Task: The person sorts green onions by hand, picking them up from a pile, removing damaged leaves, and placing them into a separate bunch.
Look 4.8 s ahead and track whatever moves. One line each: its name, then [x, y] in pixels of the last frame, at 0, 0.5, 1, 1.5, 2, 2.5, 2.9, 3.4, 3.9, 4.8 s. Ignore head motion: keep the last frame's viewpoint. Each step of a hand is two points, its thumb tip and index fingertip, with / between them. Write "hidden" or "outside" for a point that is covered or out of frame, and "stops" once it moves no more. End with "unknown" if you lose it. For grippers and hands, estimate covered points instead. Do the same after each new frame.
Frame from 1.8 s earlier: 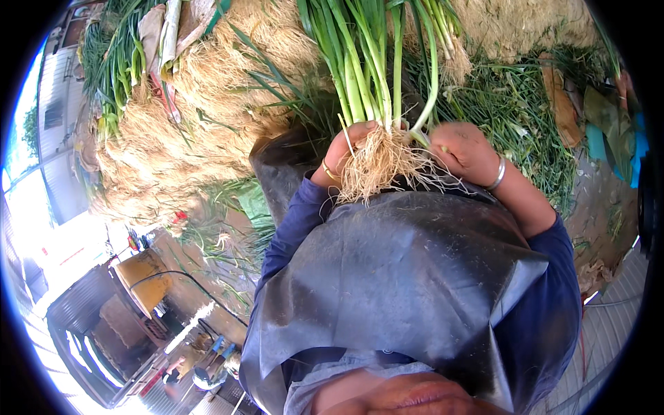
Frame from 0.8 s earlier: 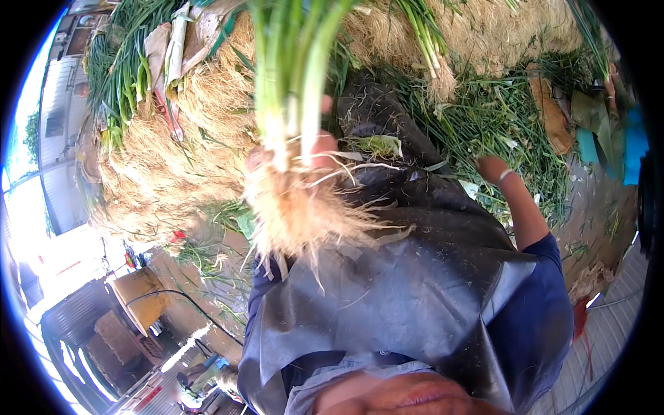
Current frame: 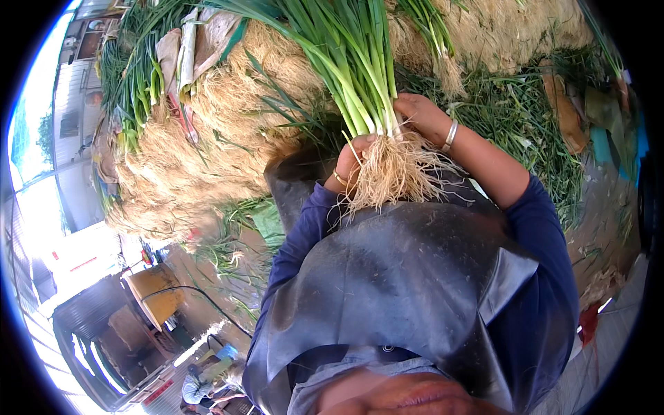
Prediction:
large bunch of green onions: [358, 83] [356, 91] [357, 80] [342, 78] [359, 82] [359, 88] [363, 100] [359, 95] [357, 94] [372, 88]
single green onion: hidden hidden hidden [430, 22] [406, 76] [400, 77] [397, 94] [390, 83] [388, 81] hidden
left hand: [368, 137]/[393, 133] [363, 140]/[388, 133] [334, 130]/[376, 118] [334, 139]/[366, 116] [360, 128]/[392, 120] [351, 128]/[387, 121] [348, 130]/[384, 114] [342, 135]/[382, 126] [344, 135]/[379, 121] [365, 120]/[396, 119]
right hand: [391, 103]/[383, 107] [432, 104]/[437, 116] [404, 139]/[396, 128] [438, 52]/[449, 50] [404, 67]/[403, 81] [422, 93]/[408, 95] [478, 156]/[481, 164] [422, 118]/[422, 115] [425, 121]/[422, 109] [423, 54]/[416, 54]

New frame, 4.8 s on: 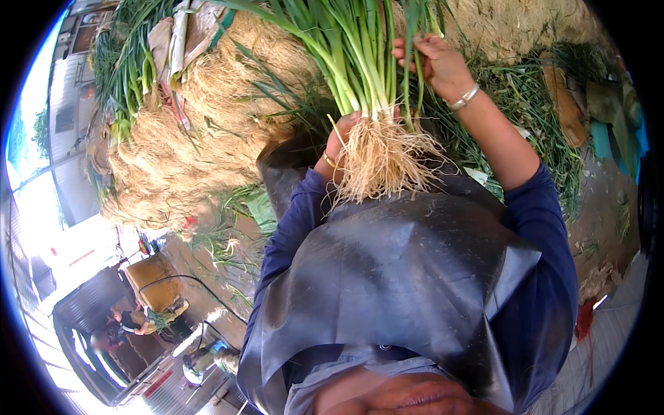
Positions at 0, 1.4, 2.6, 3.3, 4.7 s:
large bunch of green onions: [363, 73] [353, 74] [352, 67] [344, 73] [354, 69]
left hand: [356, 105]/[388, 104] [331, 115]/[367, 104] [342, 111]/[387, 110] [338, 120]/[371, 110] [347, 110]/[390, 107]
right hand: [417, 38]/[409, 39] [475, 123]/[473, 127] [390, 57]/[383, 62] [442, 60]/[445, 48] [409, 42]/[420, 47]

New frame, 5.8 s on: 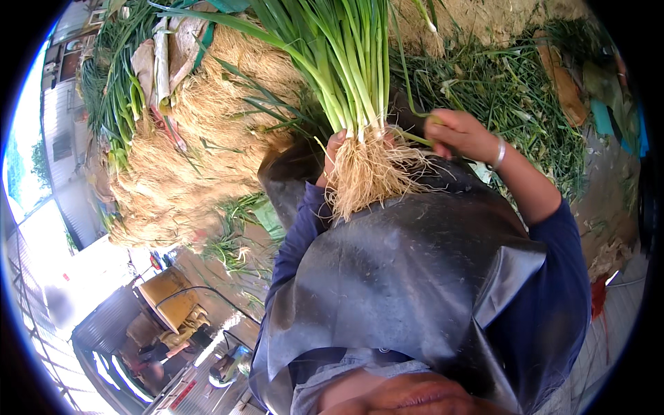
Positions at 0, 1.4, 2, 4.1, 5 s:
large bunch of green onions: [353, 83] [335, 88] [279, 266] [263, 280] [240, 270]
left hand: [343, 123]/[380, 123] [344, 133]/[366, 126] [307, 329]/[309, 304] [335, 242]/[330, 235] [301, 227]/[299, 222]
right hand: [428, 128]/[434, 139] [465, 123]/[463, 101] [294, 85]/[295, 82] [349, 61]/[355, 54] [347, 21]/outside

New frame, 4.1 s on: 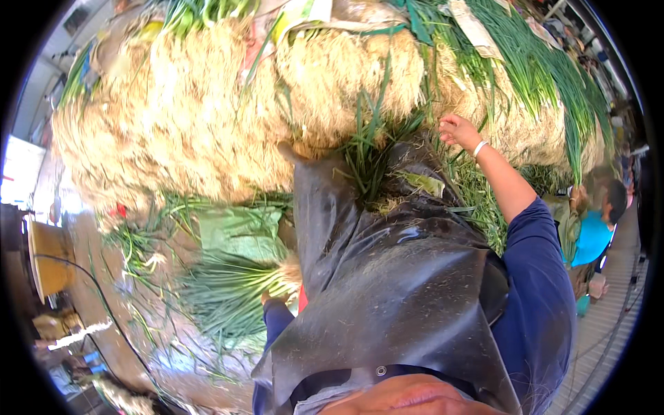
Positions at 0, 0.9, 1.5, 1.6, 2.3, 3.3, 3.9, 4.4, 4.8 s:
large bunch of green onions: [239, 285] [291, 244] stops
small bunch of green onions: hidden hidden hidden hidden hidden [461, 82] [439, 113] [423, 113] [445, 120]
loose handful of untrimmed green onions: [524, 73] [524, 73] [507, 52] [502, 53] [522, 73] stops
left hand: [280, 288]/[276, 279] [271, 250]/[268, 245] [281, 163]/[278, 161] [287, 163]/[284, 160] [274, 173]/[271, 170] [431, 142]/[430, 136] [454, 163]/[450, 157] [423, 150]/[417, 147] [435, 156]/[450, 161]
right hand: [440, 120]/[439, 119] [435, 96]/[463, 84] [538, 87]/[539, 66] [535, 96]/[536, 75] [465, 39]/[470, 32] [464, 111]/[467, 100] [439, 106]/[432, 118] [499, 175]/[488, 177] [461, 127]/[445, 128]

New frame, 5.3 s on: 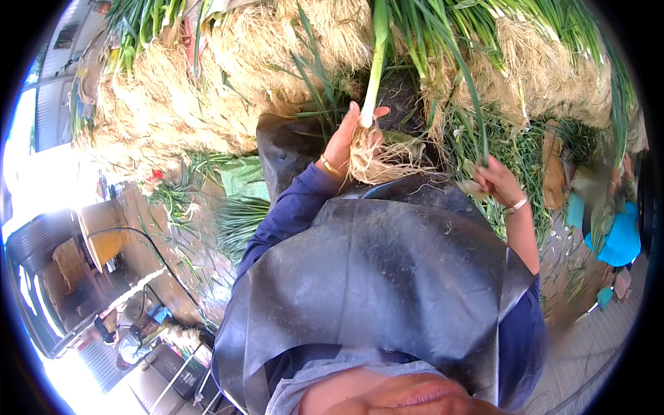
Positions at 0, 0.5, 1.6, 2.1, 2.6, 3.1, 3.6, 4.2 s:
small bunch of green onions: [377, 67] [378, 60] [396, 76] [392, 76] [406, 73] [376, 73] [388, 69] [396, 82]
single green onion: hidden [433, 37] [410, 77] [404, 75] [417, 81] [386, 75] [399, 69] [403, 83]
left hand: [362, 109]/[389, 114] [385, 113]/[390, 119] [400, 126]/[402, 121] [398, 127]/[402, 126] [417, 134]/[416, 138] [377, 135]/[387, 128] [391, 119]/[404, 117] [399, 126]/[409, 125]
right hand: [479, 164]/[478, 166] [425, 68]/[435, 64] [429, 106]/[420, 106] [476, 128]/[467, 138] [410, 145]/[411, 144] [479, 161]/[480, 155] [434, 97]/[428, 106] [425, 141]/[433, 145]

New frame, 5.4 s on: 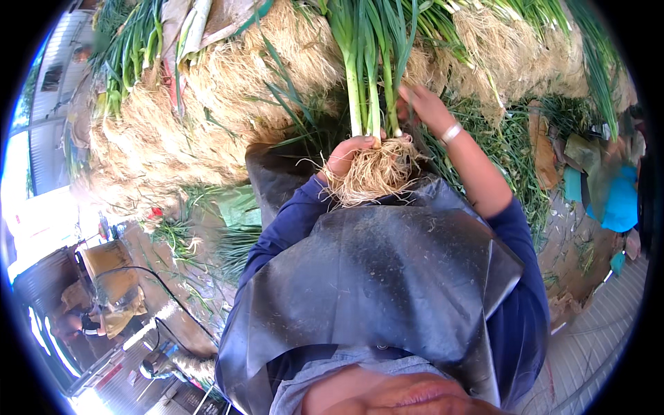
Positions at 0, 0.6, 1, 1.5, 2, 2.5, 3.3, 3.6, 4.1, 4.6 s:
small bunch of green onions: [370, 88] [365, 86] [355, 90] [364, 88] [347, 51] hidden [328, 97] [327, 94] [327, 92] [324, 83]
single green onion: hidden hidden hidden hidden hidden hidden [396, 38] [396, 38] [396, 38] [381, 64]
left hand: [370, 139]/[384, 137] [372, 134]/[389, 132] [359, 136]/[376, 139] [362, 128]/[387, 128] [336, 79]/[369, 55] unknown
right hand: [401, 90]/[402, 101] [425, 107]/[413, 113] [429, 139]/[400, 137] [443, 147]/[447, 165] [462, 182]/[467, 181] [408, 55]/[418, 49] [389, 106]/[395, 94] [375, 150]/[379, 147] [459, 146]/[455, 136] [375, 109]/[377, 105]

